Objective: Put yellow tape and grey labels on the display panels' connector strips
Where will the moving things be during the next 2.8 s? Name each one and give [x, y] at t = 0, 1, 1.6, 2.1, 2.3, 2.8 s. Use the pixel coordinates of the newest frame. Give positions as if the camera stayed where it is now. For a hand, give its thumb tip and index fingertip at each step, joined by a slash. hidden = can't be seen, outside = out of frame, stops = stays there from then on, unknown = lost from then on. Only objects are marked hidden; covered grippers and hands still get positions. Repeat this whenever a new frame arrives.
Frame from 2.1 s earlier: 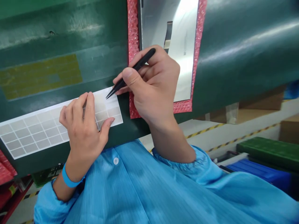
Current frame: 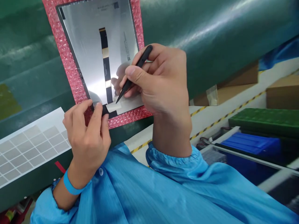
left hand: [103, 118]/[103, 105] [103, 121]/[106, 105] [103, 121]/[109, 107] [105, 121]/[113, 110] [105, 121]/[113, 114] [106, 121]/[113, 108]
right hand: [119, 63]/[133, 71] [118, 68]/[136, 73] [122, 70]/[137, 76] [117, 70]/[135, 76] [121, 70]/[133, 75] [121, 68]/[136, 74]

